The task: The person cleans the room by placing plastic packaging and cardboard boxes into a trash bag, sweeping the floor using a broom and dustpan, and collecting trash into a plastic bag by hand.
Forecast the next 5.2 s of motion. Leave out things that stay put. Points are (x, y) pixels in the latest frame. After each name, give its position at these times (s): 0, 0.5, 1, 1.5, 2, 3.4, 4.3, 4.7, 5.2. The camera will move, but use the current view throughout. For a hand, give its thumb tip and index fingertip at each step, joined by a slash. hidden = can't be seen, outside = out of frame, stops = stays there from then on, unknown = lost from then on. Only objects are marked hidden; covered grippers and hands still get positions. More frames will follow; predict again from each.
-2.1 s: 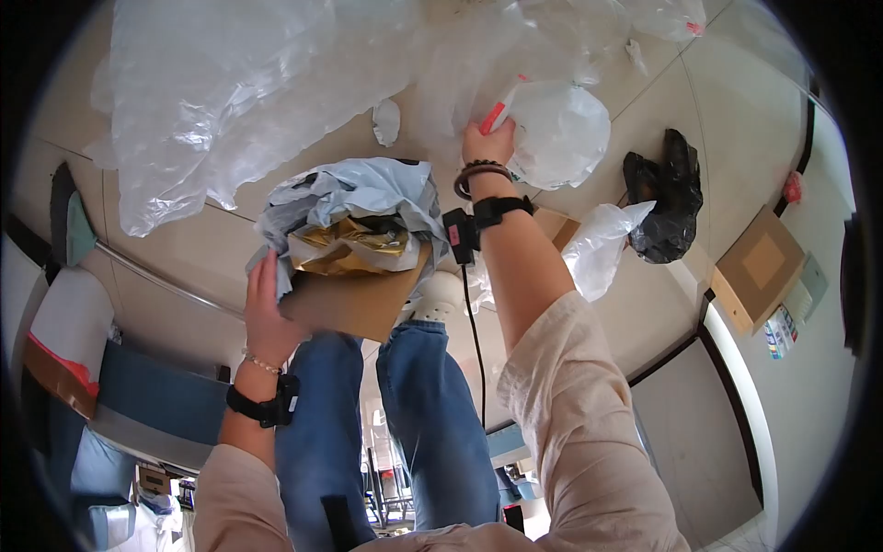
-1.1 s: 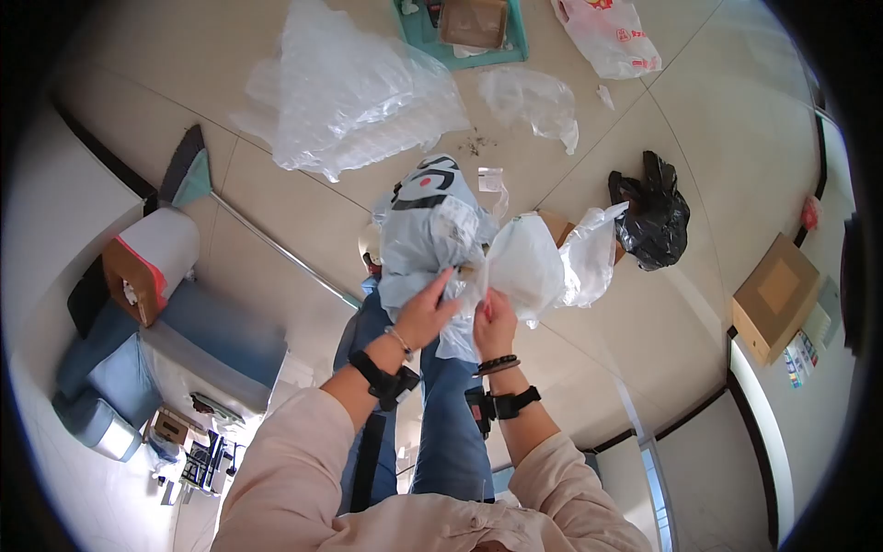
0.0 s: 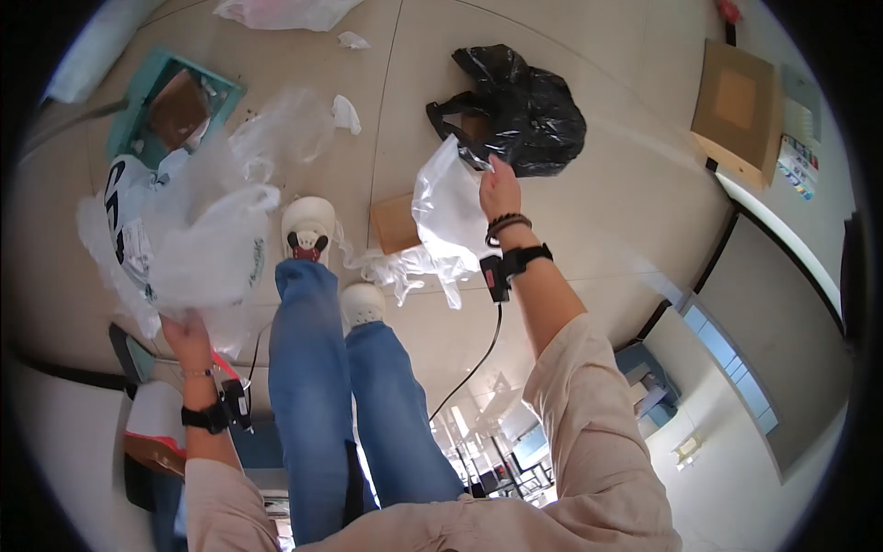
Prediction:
black plastic trash bag: (527, 115) (534, 108) (614, 193) (504, 308) (397, 380) (336, 306) (311, 372) (350, 337) (350, 327)
white plastic bag with green print: (207, 235) (251, 245) (256, 295) (286, 446) (317, 550) (240, 393) (321, 385) (298, 341) (308, 394)
gray mailer bag with SF logo: (127, 228) (187, 149) (170, 217) (235, 354) (296, 488) (212, 378) stops
left hand: (188, 306)/(167, 288) (184, 282)/(177, 246) (190, 334)/(183, 293) (230, 446)/(225, 418) (258, 521)/(276, 507) (210, 417)/(201, 392) (270, 355)/(263, 310) (238, 340)/(226, 309) (238, 381)/(245, 365)
right hand: (488, 166)/(492, 151) (549, 159)/(549, 166) (637, 328)/(663, 307) (566, 364)/(569, 352) (449, 387)/(453, 384) (404, 337)/(404, 325) (395, 441)/(396, 419) (403, 426)/(400, 405) (430, 393)/(425, 371)

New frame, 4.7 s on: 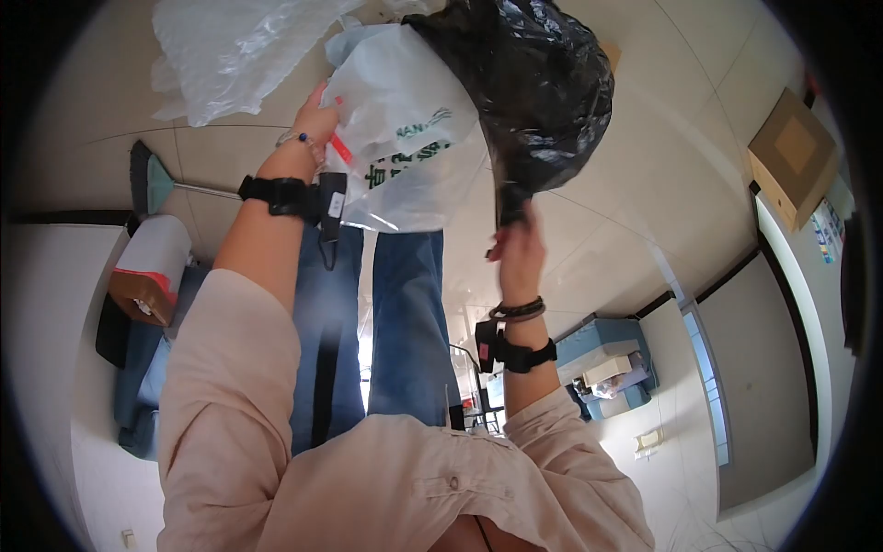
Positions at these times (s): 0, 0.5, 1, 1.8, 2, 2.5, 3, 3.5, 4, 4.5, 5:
black plastic trash bag: (535, 90) (530, 85) (532, 119) (477, 123) (495, 124) (447, 191) (469, 174) (485, 165) (479, 173) (494, 153) (484, 146)
white plastic bag with green print: (403, 131) (398, 184) (423, 214) (366, 138) (421, 115) (444, 233) (464, 231) (477, 215) hidden hidden hidden
gray mailer bag with SF logo: (352, 41) (352, 41) (352, 41) (352, 41) (352, 41) (352, 41) (352, 41) (380, 50) (419, 211) (455, 162) (449, 165)
left hand: (340, 108)/(330, 84) (325, 145)/(334, 137) (381, 186)/(382, 153) (333, 147)/(328, 135) (411, 183)/(416, 136) (420, 232)/(417, 221) (409, 105)/(411, 42) (348, 72)/(375, 11) (413, 195)/(426, 183) (463, 153)/(444, 134) (448, 124)/(430, 119)
right hand: (515, 223)/(515, 204) (563, 185)/(549, 175) (474, 229)/(480, 191) (445, 266)/(428, 271) (440, 260)/(423, 268) (513, 285)/(495, 297) (517, 261)/(505, 260) (523, 244)/(509, 245) (490, 245)/(479, 254) (486, 249)/(474, 240) (513, 230)/(513, 224)

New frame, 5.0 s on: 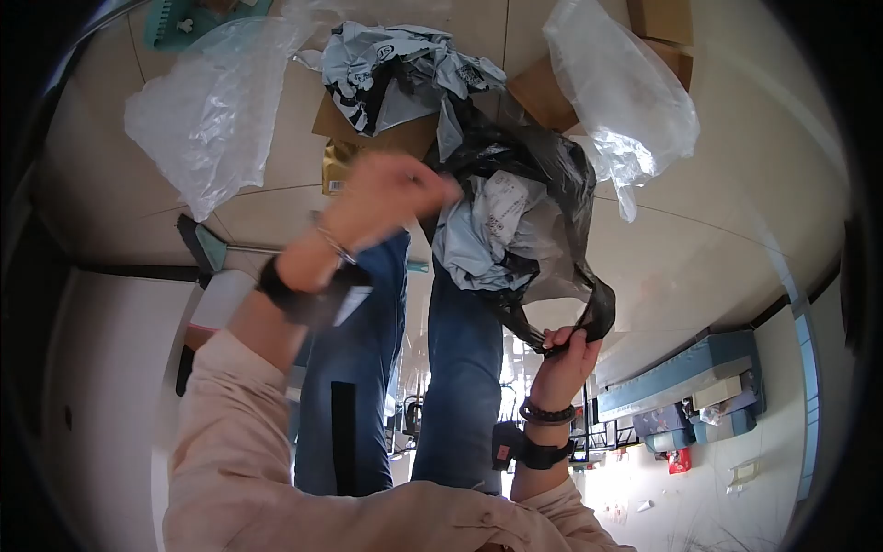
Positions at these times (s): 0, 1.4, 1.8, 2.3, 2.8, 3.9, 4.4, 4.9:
black plastic trash bag: (531, 193) (546, 210) (612, 247) (505, 171) (495, 188) (210, 165) (220, 152) (220, 152)
crumpled gray and black mailer bag: (400, 76) (446, 185) (558, 226) (498, 252) (464, 193) (238, 236) (284, 163) (284, 163)
flat brown cardboard piece: (379, 135) (468, 282) (547, 306) hidden hidden hidden hidden hidden
clear plastic bag with twisted strips: (624, 94) (624, 94) (624, 94) (624, 94) (624, 94) (624, 94) (624, 94) (654, 149)
left hand: (440, 193)/(426, 177) (424, 202)/(402, 172) (540, 246)/(519, 215) (486, 320)/(518, 284) (453, 192)/(468, 169) (174, 301)/(175, 297) (178, 292)/(145, 293) (476, 67)/(471, 73)
right hand: (581, 328)/(581, 319) (501, 336)/(479, 351) (564, 323)/(553, 320) (521, 344)/(503, 343) (509, 347)/(499, 348) (290, 285)/(292, 249) (539, 134)/(556, 104) (627, 138)/(632, 130)

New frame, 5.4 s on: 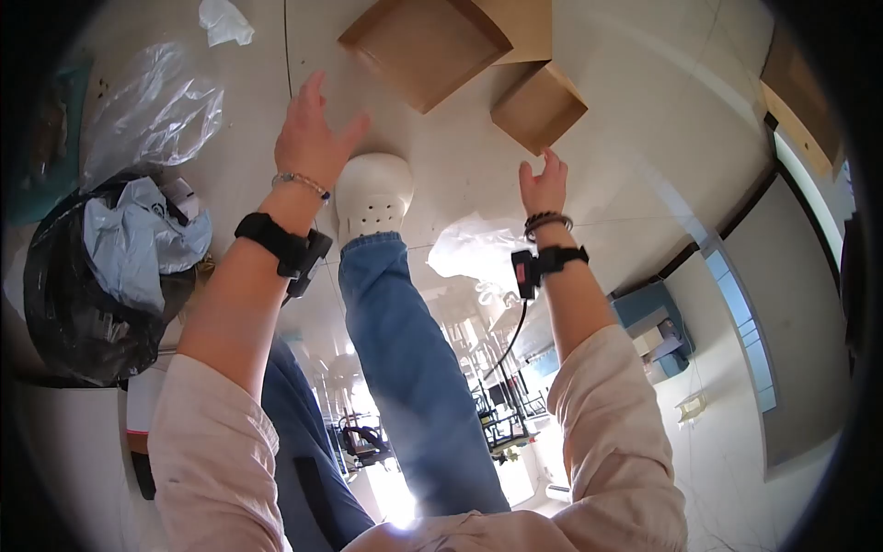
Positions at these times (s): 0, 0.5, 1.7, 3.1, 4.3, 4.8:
brown cardboard tray: (425, 46) (348, 29) (310, 144) (345, 142) outside outside
brown cardboard tray: (538, 108) (554, 133) hidden hidden hidden hidden
left hand: (368, 121)/(326, 79) (364, 66)/(374, 77) (271, 168)/(264, 159) (297, 164)/(285, 145) (253, 452)/(228, 416) (248, 448)/(241, 435)
right hand: (528, 161)/(541, 153) (530, 189)/(528, 187) (457, 55)/(536, 29) (396, 139)/(395, 131) (395, 513)/(383, 484) (435, 517)/(429, 499)

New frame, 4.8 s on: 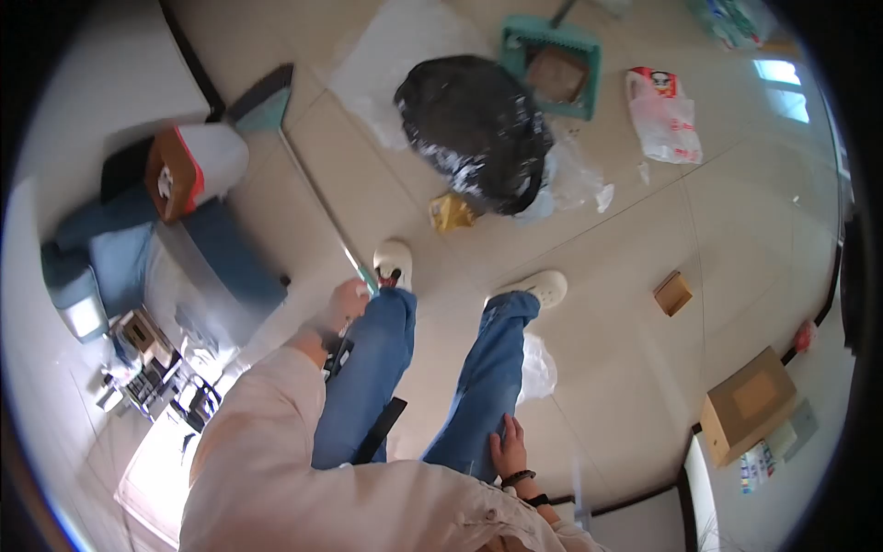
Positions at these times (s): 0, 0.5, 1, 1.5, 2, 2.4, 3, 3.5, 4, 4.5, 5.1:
clear plastic bag with twisted strips: (538, 368) (538, 368) (538, 368) (538, 368) (538, 368) (538, 368) (538, 368) (627, 313) (640, 287) (672, 300) (715, 217)
teal broom with metal handle: (312, 186) (312, 186) (298, 214) (216, 269) (540, 406) (559, 469) (497, 528) outside (516, 551) (630, 533) (730, 518)
left hand: (366, 295)/(366, 284) (350, 264)/(337, 257) (328, 250)/(328, 256) (254, 397)/(252, 402) (354, 423)/(339, 420) (493, 466)/(485, 461) (418, 384)/(419, 379) (367, 343)/(372, 333) (255, 231)/(267, 220) (350, 308)/(360, 281) unknown
right hand: (494, 436)/(509, 415) (405, 416)/(438, 389) (410, 413)/(442, 382) (382, 439)/(393, 418) (347, 478)/(360, 450) (414, 488)/(413, 468) (420, 533)/(410, 529) outside/(407, 547) (407, 521)/(409, 520) (488, 527)/(503, 511) (482, 531)/(509, 506)

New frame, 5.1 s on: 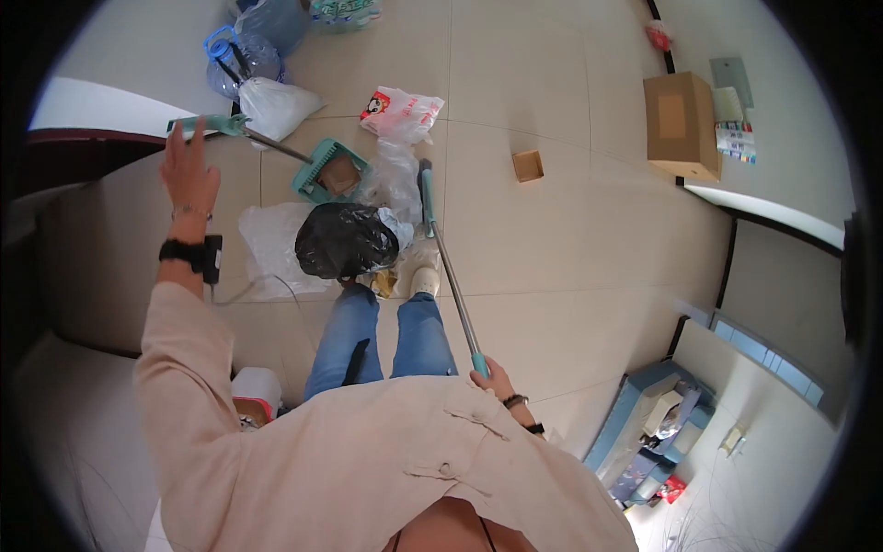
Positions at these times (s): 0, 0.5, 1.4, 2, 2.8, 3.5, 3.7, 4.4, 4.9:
black plastic trash bag: (345, 240) (345, 240) (345, 240) (345, 240) (299, 228) (315, 219) stops
crumpled gray and black mailer bag: (396, 225) (396, 225) (396, 225) (396, 225) (350, 196) hidden hidden hidden hidden
clear plastic bag with twisted strips: (403, 190) (387, 195) (360, 230) (402, 283) (295, 212) (303, 163) (295, 169) (323, 200) (323, 200)
teal broom with metal handle: (450, 273) (448, 200) (372, 242) (448, 331) (351, 335) (362, 164) (337, 196) (406, 314) (393, 317)
teal long-handled dustpan: (333, 174) (318, 176) (271, 223) (270, 220) (258, 220) stops
white plastic bag with red print: (402, 112) (402, 112) (402, 112) (402, 112) (402, 112) (402, 59) (407, 48) stops
small clear plastic bag: (379, 182) (379, 182) (334, 181) (303, 156) (303, 156) (303, 156) (303, 156) (303, 156) hidden
left hand: (202, 162)/(200, 118) (174, 207)/(177, 198) (150, 308)/(149, 299) (158, 301)/(157, 289) (146, 302)/(147, 296) (142, 293)/(142, 286) (139, 292)/(140, 286) (140, 290)/(141, 282) (140, 286)/(140, 277)
right hand: (474, 372)/(482, 354) (452, 275)/(463, 271) (417, 323)/(421, 299) (468, 438)/(482, 414) (378, 422)/(385, 405) (379, 229)/(387, 220) (370, 272)/(375, 264) (394, 388)/(408, 377) (397, 414)/(412, 394)

